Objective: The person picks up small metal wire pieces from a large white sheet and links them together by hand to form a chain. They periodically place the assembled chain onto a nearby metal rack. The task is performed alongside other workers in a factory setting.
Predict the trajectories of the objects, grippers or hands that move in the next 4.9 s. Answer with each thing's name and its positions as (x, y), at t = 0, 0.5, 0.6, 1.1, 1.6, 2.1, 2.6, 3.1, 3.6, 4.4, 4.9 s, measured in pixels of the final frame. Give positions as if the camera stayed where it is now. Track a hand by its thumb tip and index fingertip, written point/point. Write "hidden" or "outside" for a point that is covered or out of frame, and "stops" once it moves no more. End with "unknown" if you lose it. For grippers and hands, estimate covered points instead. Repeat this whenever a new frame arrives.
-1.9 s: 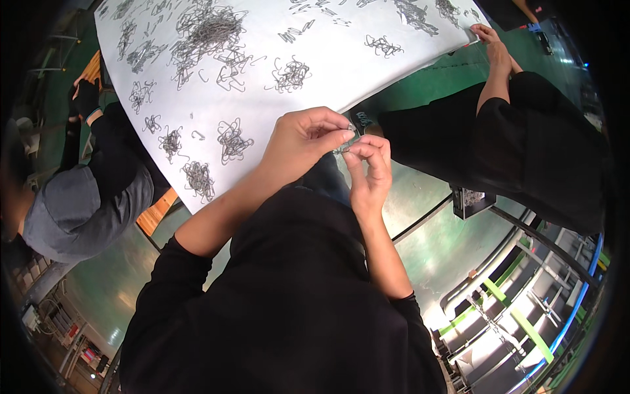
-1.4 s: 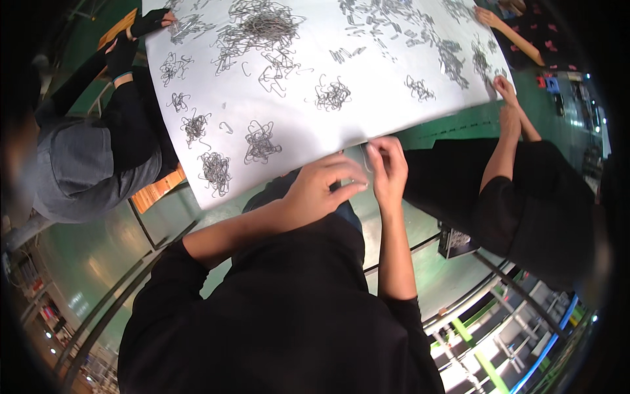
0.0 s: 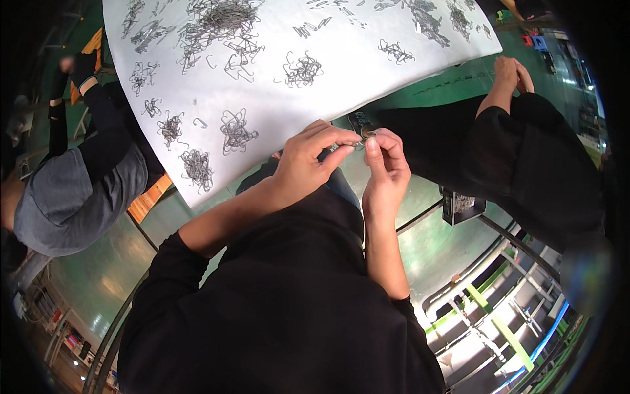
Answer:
linked metal wire chain: (337, 147) (369, 133) (367, 128) (365, 133) (343, 151) (312, 160) (300, 169) (306, 161) (344, 138) (357, 133) (337, 150)
small metal clip: hidden hidden hidden (297, 35) (357, 130) hidden hidden hidden hidden hidden hidden
curved wire hook: hidden hidden hidden hidden hidden hidden (254, 73) (346, 137) (365, 132) hidden hidden
small metal clip: hidden hidden hidden hidden hidden hidden hidden hidden hidden (308, 38) (350, 129)
left hand: (348, 150)/(354, 139) (346, 119)/(347, 101) (316, 61)/(309, 48) (302, 37)/(297, 31) (353, 135)/(355, 129) (321, 161)/(324, 155) (314, 169)/(314, 162) (317, 162)/(321, 154) (349, 142)/(357, 126) (310, 40)/(304, 31) (346, 130)/(347, 128)
right hand: (369, 142)/(369, 141) (380, 138)/(387, 138) (383, 138)/(389, 138) (380, 142)/(387, 140) (350, 150)/(355, 149) (338, 123)/(339, 118) (253, 80)/(258, 76) (347, 142)/(344, 138) (366, 138)/(369, 135) (372, 141)/(376, 140) (346, 148)/(350, 146)

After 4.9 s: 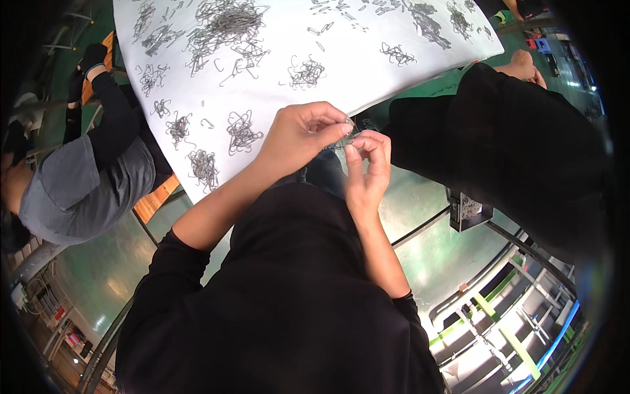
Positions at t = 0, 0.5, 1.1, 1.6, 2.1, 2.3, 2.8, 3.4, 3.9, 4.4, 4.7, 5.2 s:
linked metal wire chain: (339, 147) (304, 155) (298, 167) (299, 168) (304, 158) (308, 154) (345, 133) (351, 133) (336, 146) (305, 153) (297, 172) (301, 172)
curved wire hook: hidden hidden (223, 77) (256, 75) (333, 147) (340, 141) (364, 129) hidden hidden hidden hidden hidden
small metal clip: hidden hidden hidden hidden hidden hidden hidden (323, 43) (346, 119) hidden hidden hidden
curved wire hook: hidden hidden hidden (230, 87) (230, 87) (230, 87) (230, 87) (230, 87) (230, 87) (230, 87) (232, 87) (289, 92)
left hand: (346, 127)/(348, 125) (318, 158)/(319, 149) (313, 166)/(311, 161) (314, 166)/(312, 159) (316, 163)/(317, 154) (322, 155)/(322, 148) (343, 137)/(348, 126) (322, 45)/(320, 41) (342, 121)/(346, 119) (320, 157)/(322, 149) (311, 170)/(314, 163) (316, 168)/(319, 160)
right hand: (347, 145)/(351, 143) (334, 139)/(337, 134) (230, 74)/(228, 75) (258, 71)/(260, 71) (330, 155)/(332, 155) (338, 146)/(339, 146) (358, 134)/(363, 132) (361, 141)/(367, 138) (343, 148)/(349, 144) (329, 143)/(331, 135) (247, 85)/(249, 84) (297, 95)/(300, 93)

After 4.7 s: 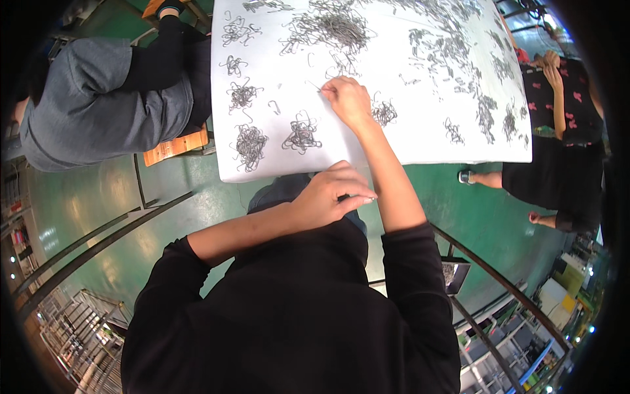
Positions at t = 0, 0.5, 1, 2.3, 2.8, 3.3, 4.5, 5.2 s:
linked metal wire chain: (352, 197) (353, 198) (384, 191) (399, 187) (387, 189) (367, 192) (377, 187) (417, 191)
curved wire hook: (315, 87) (371, 124) (412, 195) hidden hidden hidden hidden hidden
small metal clip: hidden hidden hidden (410, 93) (408, 177) hidden hidden hidden
curved wire hook: hidden hidden hidden hidden hidden hidden (416, 177) (435, 208)
left hand: (365, 201)/(371, 197) (368, 201)/(374, 196) (388, 194)/(399, 190) (410, 94)/(409, 94) (400, 181)/(402, 179) (376, 199)/(384, 194) (384, 191)/(394, 187) (405, 148)/(416, 141)
right hand: (327, 92)/(327, 91) (371, 127)/(373, 127) (404, 200)/(408, 199) (400, 196)/(406, 197) (390, 190)/(395, 191) (384, 153)/(386, 148) (420, 179)/(415, 179) (431, 208)/(435, 208)

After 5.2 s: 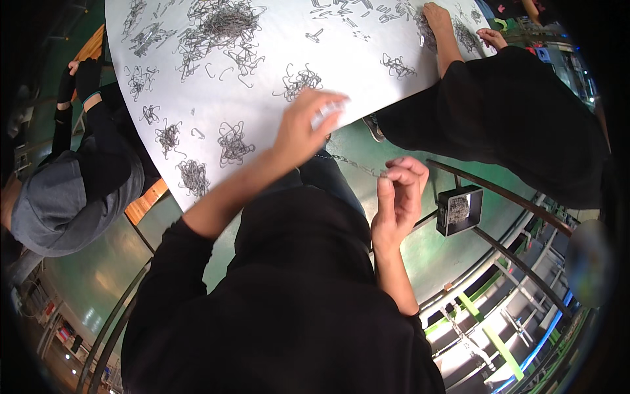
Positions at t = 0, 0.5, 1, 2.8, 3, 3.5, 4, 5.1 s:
linked metal wire chain: (352, 164) (361, 158) (342, 161) (312, 183) (324, 179) (357, 162) (367, 159) (301, 187)
small metal clip: hidden (324, 34) (351, 140) hidden hidden hidden hidden hidden
curved wire hook: hidden hidden hidden (350, 181) (364, 172) (388, 175) hidden hidden
small metal clip: hidden hidden (311, 39) (311, 39) (311, 39) (311, 39) (310, 41) (254, 90)
left hand: (334, 114)/(342, 102) (327, 38)/(323, 33) (345, 148)/(346, 145) (326, 186)/(326, 179) (337, 181)/(341, 175) (335, 103)/(339, 96) (306, 42)/(304, 39) (256, 93)/(251, 91)
right hand: (376, 177)/(383, 175) (368, 170)/(374, 169) (349, 161)/(352, 160) (348, 184)/(348, 178) (360, 178)/(362, 174) (383, 178)/(388, 176) (378, 170)/(382, 169) (315, 186)/(321, 185)

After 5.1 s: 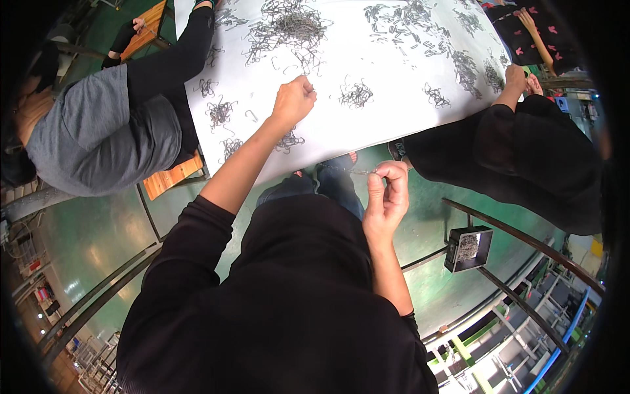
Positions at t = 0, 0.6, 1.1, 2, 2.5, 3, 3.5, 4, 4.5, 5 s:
linked metal wire chain: (355, 172) (339, 163) (348, 161) (362, 188) (366, 179) (394, 218) (430, 298) (463, 379) (470, 388) (474, 390)
small metal clip: (312, 91) (350, 119) (369, 151) hidden hidden hidden hidden hidden hidden hidden
curved wire hook: hidden hidden hidden (329, 71) (431, 137) (458, 269) hidden hidden hidden hidden
left hand: (313, 94)/(308, 91) (344, 128)/(346, 123) (356, 157)/(365, 149) (360, 167)/(367, 157) (384, 183)/(395, 177) (432, 262)/(449, 260) (453, 327)/(469, 325) (455, 304)/(468, 301) (456, 289)/(466, 287) (454, 280)/(463, 277)
right hand: (369, 173)/(373, 173) (355, 163)/(361, 165) (362, 160)/(366, 158) (330, 75)/(333, 78) (436, 147)/(428, 145) (457, 273)/(458, 273) (471, 371)/(472, 367) outside unknown

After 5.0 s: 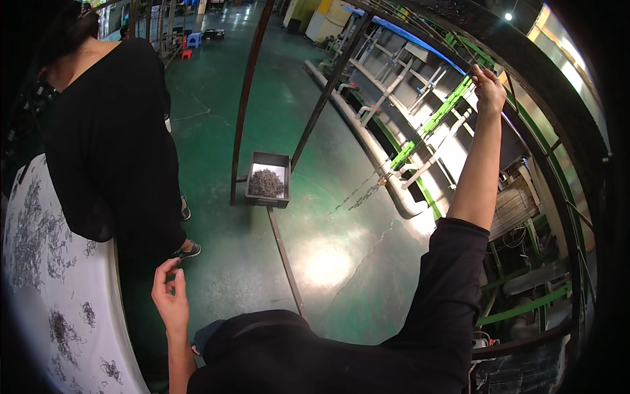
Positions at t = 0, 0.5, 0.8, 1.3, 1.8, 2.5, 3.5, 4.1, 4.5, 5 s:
linked metal wire chain: (408, 153) (393, 171) (393, 171) (383, 171) (372, 174) (182, 285) (61, 329) (51, 322) (49, 320) (48, 315)
left hand: (179, 272)/(177, 261) (168, 285)/(165, 274) (154, 311)/(152, 303) (153, 329)/(150, 323) (158, 331)/(155, 324) (116, 350)/(114, 346) (92, 325)/(91, 325) (86, 337)/(80, 333) stops
right hand: (473, 63)/(480, 67) (471, 116)/(477, 117) (353, 218)/(358, 216) (340, 207)/(343, 206) (330, 212)/(332, 212) (224, 255)/(225, 253) (99, 299)/(97, 297) (85, 296)/(83, 293) stops

